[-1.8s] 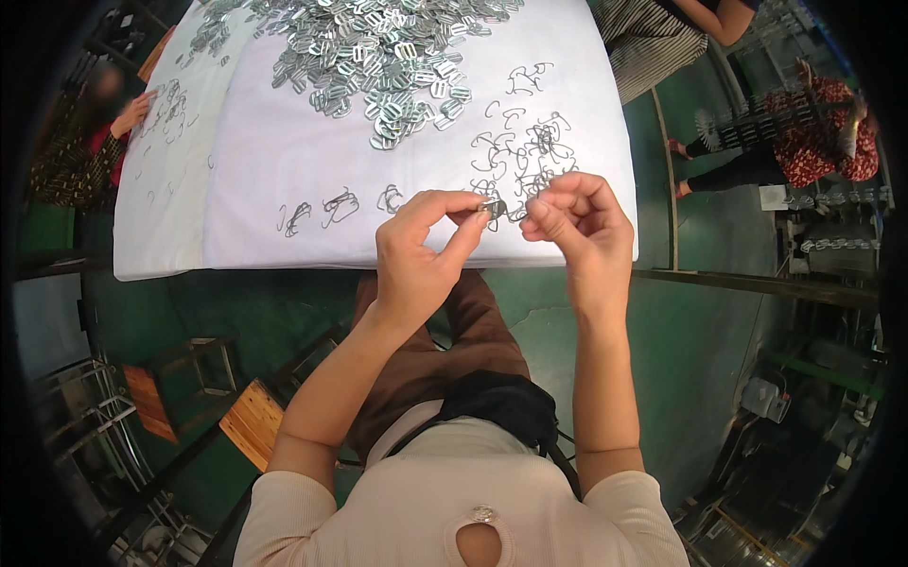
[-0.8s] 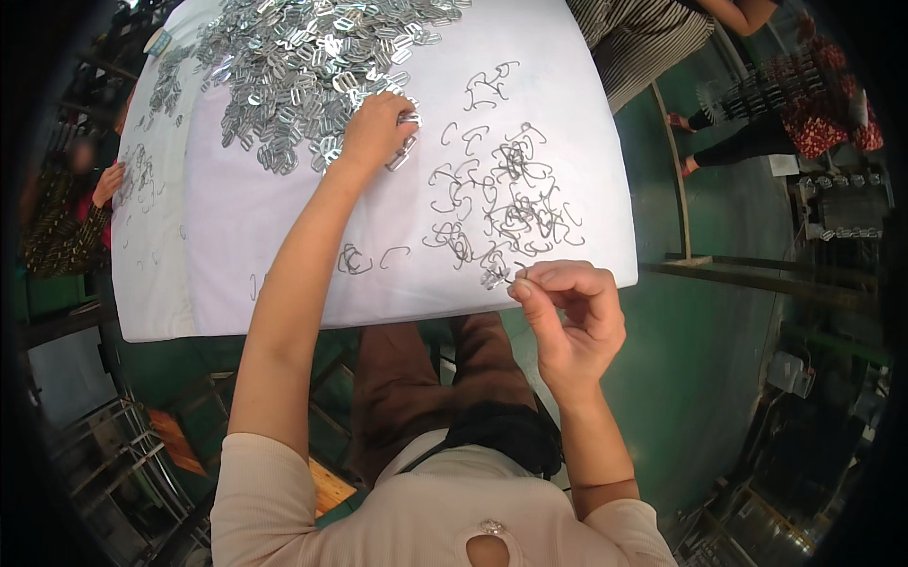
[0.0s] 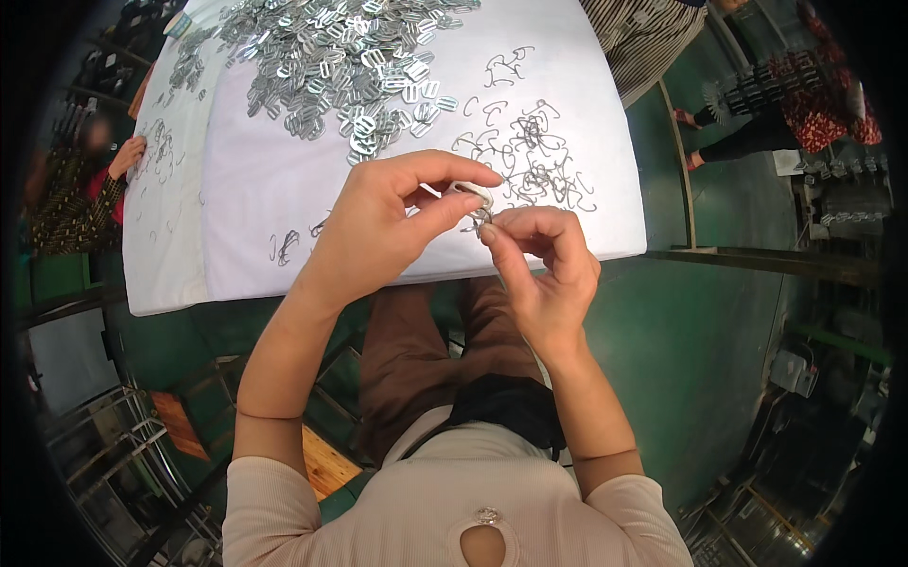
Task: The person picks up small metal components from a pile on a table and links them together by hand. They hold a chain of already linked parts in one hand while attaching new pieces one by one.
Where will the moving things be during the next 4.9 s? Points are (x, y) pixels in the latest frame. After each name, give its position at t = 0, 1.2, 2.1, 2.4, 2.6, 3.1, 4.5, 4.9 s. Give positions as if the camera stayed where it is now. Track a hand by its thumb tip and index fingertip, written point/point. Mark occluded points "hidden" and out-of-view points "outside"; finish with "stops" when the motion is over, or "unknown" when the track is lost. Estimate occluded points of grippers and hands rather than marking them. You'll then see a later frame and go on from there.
chain of linked metal buckles and hooks: (481, 221) (441, 217) (472, 225) (540, 195) (548, 192) (521, 187) (407, 196) (428, 224)
silver slotted buckle: (472, 193) (432, 203) hidden hidden hidden hidden hidden hidden
silver slotted buckle: hidden (444, 101) (444, 101) (444, 101) (452, 100) (520, 111) (183, 209) (243, 268)
curved wire hook: hidden hidden (520, 205) (584, 194) (587, 190) (546, 168) hidden hidden
curved wire hook: hidden hidden hidden hidden hidden hidden (514, 122) (477, 112)
left hand: (473, 204)/(492, 180) (416, 206)/(427, 182) (430, 160)/(431, 139) (446, 109)/(440, 99) (450, 111)/(438, 102) (519, 117)/(535, 89) (385, 141)/(391, 113) (425, 163)/(428, 135)
right hand: (492, 229)/(512, 224) (555, 147)/(558, 147) (526, 214)/(566, 201) (578, 214)/(621, 211) (584, 212)/(625, 209) (549, 191)/(582, 189) (519, 122)/(521, 118) (494, 127)/(520, 101)

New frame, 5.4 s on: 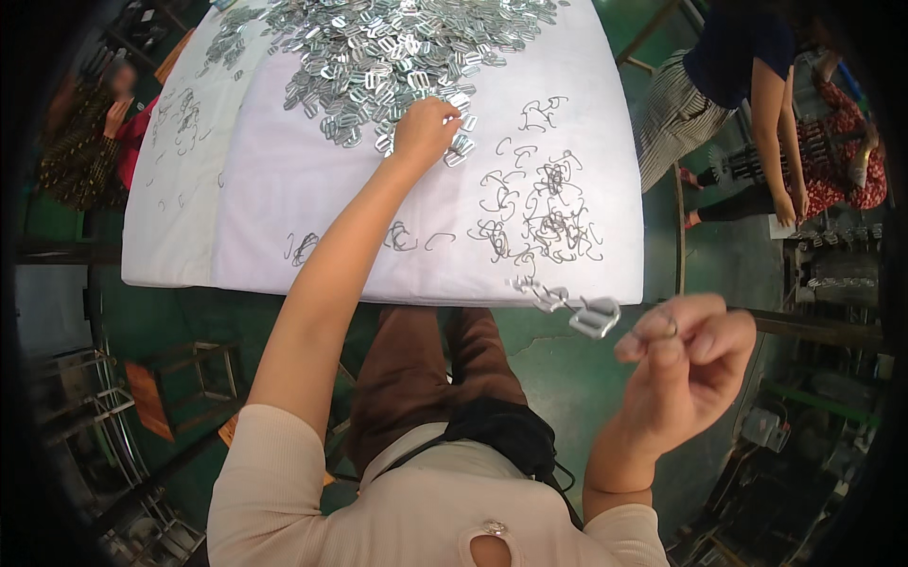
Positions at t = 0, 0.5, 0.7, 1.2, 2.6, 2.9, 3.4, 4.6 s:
chain of linked metal buckles and hooks: (565, 302) (566, 377) (535, 386) (517, 376) (491, 349) (482, 340) hidden (498, 383)
silver slotted buckle: (594, 318) (578, 391) (552, 406) hidden hidden hidden hidden hidden
silver slotted buckle: hidden hidden hidden (508, 377) (505, 380) (500, 373) (489, 397) (495, 381)
curved wire hook: (650, 333) (597, 408) (561, 419) (515, 397) hidden hidden hidden hidden
left hand: (458, 123)/(454, 114) (460, 125)/(462, 113) (449, 108)/(451, 100) (505, 383)/(510, 366) (498, 382)/(502, 374) (491, 383)/(495, 375) (492, 399)/(493, 391) (481, 386)/(482, 382)
right hand: (662, 340)/(699, 345) (593, 423)/(628, 426) (557, 428)/(591, 430) (516, 407)/(535, 416) (566, 175)/(569, 172) (580, 187)/(579, 181) (577, 203)/(580, 202) (513, 383)/(516, 379)

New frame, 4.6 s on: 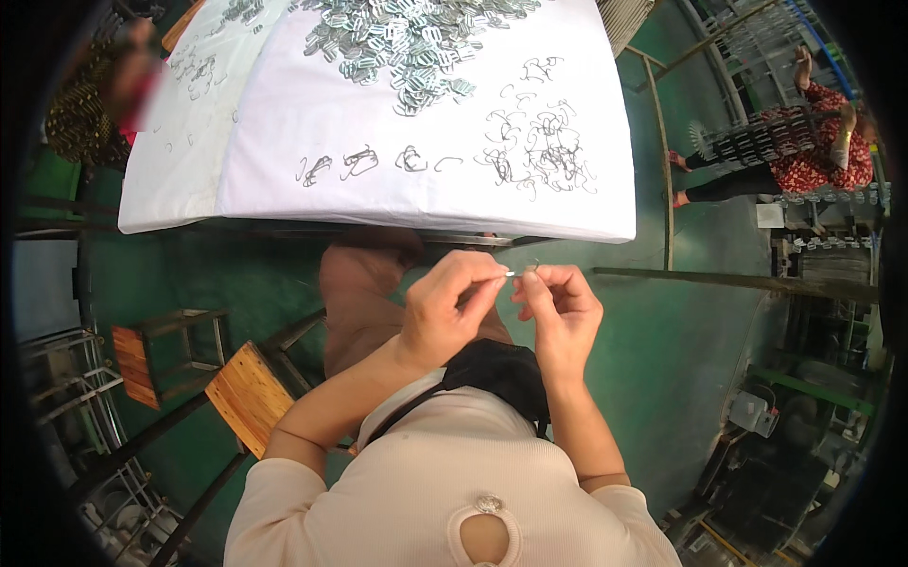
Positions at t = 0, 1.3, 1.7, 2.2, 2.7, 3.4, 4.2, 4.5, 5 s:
chain of linked metal buckles and hooks: (511, 275) (500, 257) (506, 263) (513, 260) (495, 248) (507, 276) (514, 268) (496, 263) (505, 247)
silver slotted buckle: hidden hidden (502, 224) (505, 255) (506, 275) (507, 276) (514, 268) (517, 267) hidden
curved wire hook: hidden hidden hidden hidden hidden (565, 150) (531, 250) (541, 262) (529, 254)
left hand: (493, 282)/(496, 271) (422, 97)/(423, 90) (495, 227)/(495, 213) (499, 261)/(507, 247) (493, 283)/(502, 268) (497, 284)/(507, 271) (506, 275)/(504, 260) (428, 167)/(427, 145) (396, 123)/(385, 110)
right hand: (525, 277)/(528, 275) (518, 267)/(524, 265) (520, 273)/(526, 275) (524, 263)/(535, 256) (548, 155)/(547, 150) (570, 151)/(569, 153) (530, 268)/(527, 263) (539, 275)/(538, 269) (530, 265)/(530, 262)

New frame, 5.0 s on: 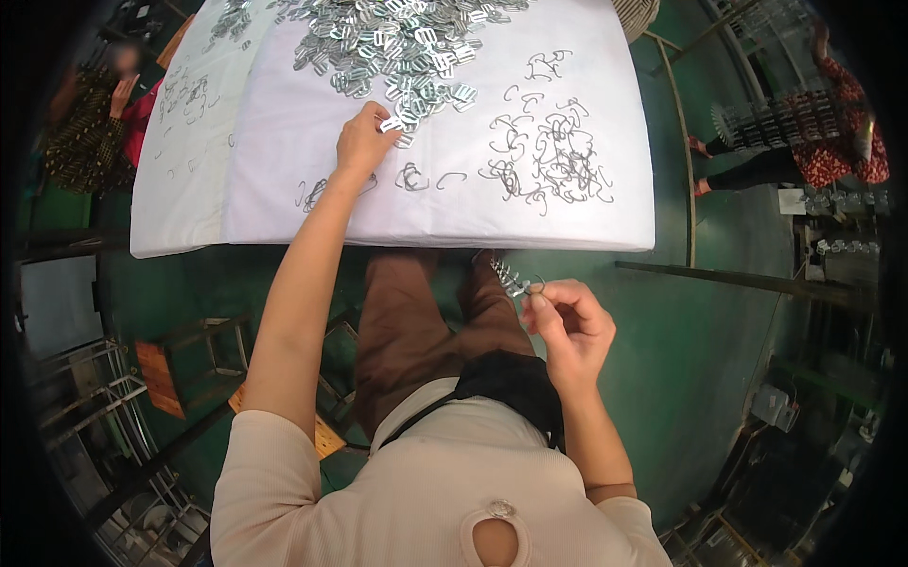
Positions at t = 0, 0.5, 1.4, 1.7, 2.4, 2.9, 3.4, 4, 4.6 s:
chain of linked metal buckles and hooks: (509, 279) (492, 301) (495, 278) (489, 279) (507, 303) (521, 313) (492, 288) (502, 300) (495, 307)
silver slotted buckle: (390, 125) (479, 244) (495, 296) (490, 302) (506, 302) (519, 313) (509, 301) hidden hidden
silver slotted buckle: hidden hidden hidden hidden (400, 140) (400, 140) (400, 140) (415, 154) (496, 288)
curved wire hook: (535, 286) (512, 288) hidden hidden hidden hidden hidden hidden hidden
curved wire hook: hidden hidden hidden hidden (537, 291) (538, 304) (529, 300) (518, 293) (506, 304)
left hand: (397, 133)/(384, 119) (474, 238)/(470, 220) (483, 305)/(483, 294) (481, 314)/(480, 302) (498, 308)/(499, 296) (501, 313)/(505, 302) (398, 142)/(397, 127) (415, 165)/(411, 160) (490, 294)/(490, 279)
right hand: (536, 298)/(536, 295) (514, 304)/(515, 302) (570, 162)/(570, 154) (555, 117)/(552, 114) (543, 294)/(561, 269) (533, 321)/(558, 317) (526, 312)/(547, 310) (522, 310)/(537, 309) (510, 314)/(522, 314)

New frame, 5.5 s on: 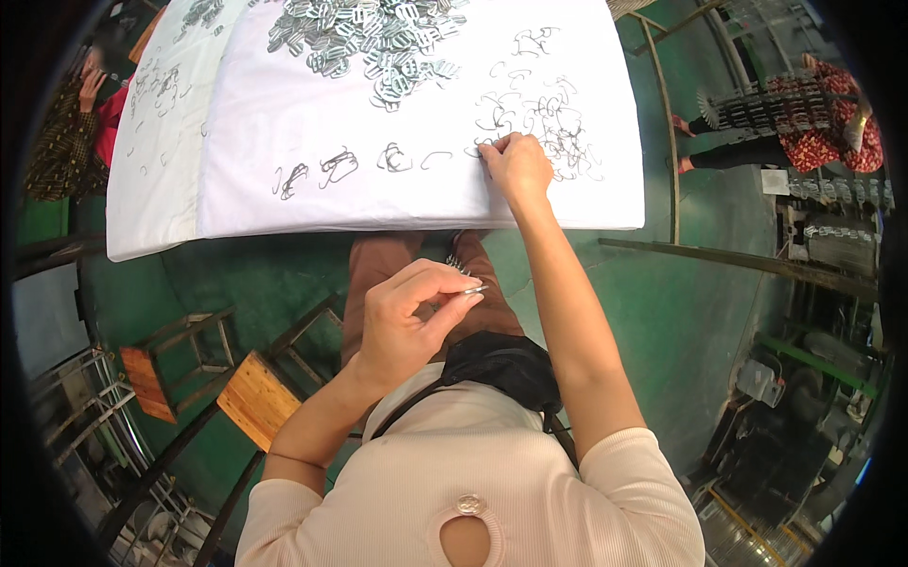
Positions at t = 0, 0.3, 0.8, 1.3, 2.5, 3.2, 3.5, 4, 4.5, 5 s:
chain of linked metal buckles and hooks: (457, 266) (448, 262) (485, 277) (513, 283) (516, 252) (516, 272) (512, 280) (507, 274) (499, 245) (504, 248)
silver slotted buckle: (474, 289) (477, 287) (485, 277) (510, 283) hidden hidden hidden hidden hidden hidden
silver slotted buckle: hidden hidden hidden hidden hidden (387, 94) (455, 183) (507, 262) (509, 277) (518, 286)
curved wire hook: hidden hidden (536, 166) (535, 273) (540, 271) (531, 282) (521, 283) hidden hidden hidden
left hand: (469, 296)/(472, 283) (469, 294)/(473, 281) (477, 282)/(485, 269) (500, 287)/(497, 274) (398, 91)/(392, 71) (391, 100)/(390, 95) (450, 183)/(454, 182) (497, 272)/(497, 261) (496, 282)/(499, 270) (507, 290)/(513, 278)
right hand: (482, 149)/(497, 154) (492, 146)/(505, 152) (538, 157)/(549, 153) (541, 289)/(572, 282) (536, 282)/(568, 288) (531, 291)/(560, 301) (524, 290)/(548, 300) (511, 281)/(534, 286) (569, 105)/(569, 98) (558, 107)/(558, 104)

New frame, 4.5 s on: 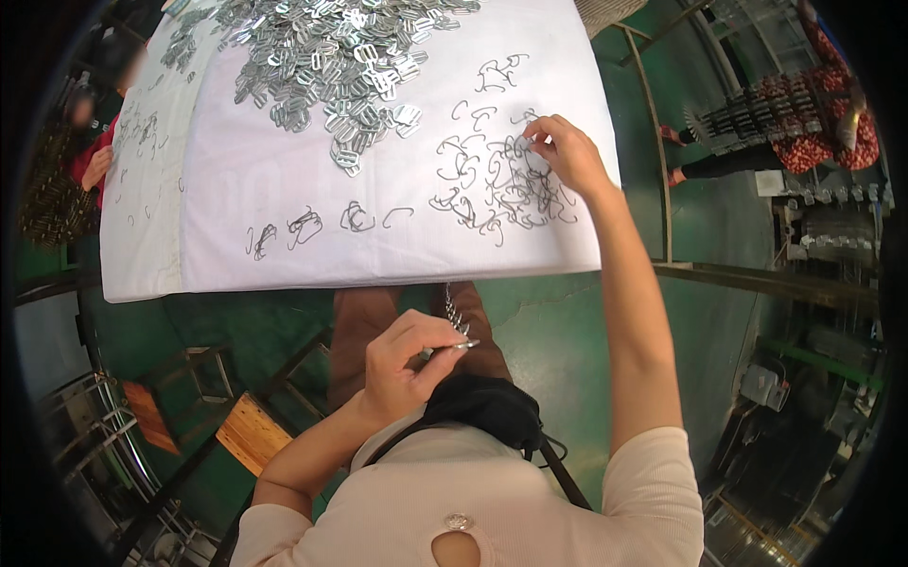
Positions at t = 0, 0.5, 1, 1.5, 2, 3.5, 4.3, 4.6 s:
chain of linked metal buckles and hooks: (454, 312) (462, 312) (466, 344) (460, 356) (449, 358) (442, 341) (440, 301) (442, 310)
curved wire hook: hidden hidden (502, 281) (482, 348) (487, 361) hidden hidden hidden
left hand: (454, 348)/(454, 338) (467, 353)/(470, 343) (459, 348)/(459, 340) (450, 360)/(449, 354) (425, 329)/(428, 321) (438, 329)/(447, 306) (429, 338)/(438, 328) (428, 352)/(438, 344)
right hand: (537, 141)/(536, 133) (526, 142)/(526, 139) (505, 290)/(504, 284) (481, 358)/(479, 355) (484, 369)/(485, 365) (449, 337)/(456, 330) (551, 160)/(535, 149) (563, 184)/(552, 175)

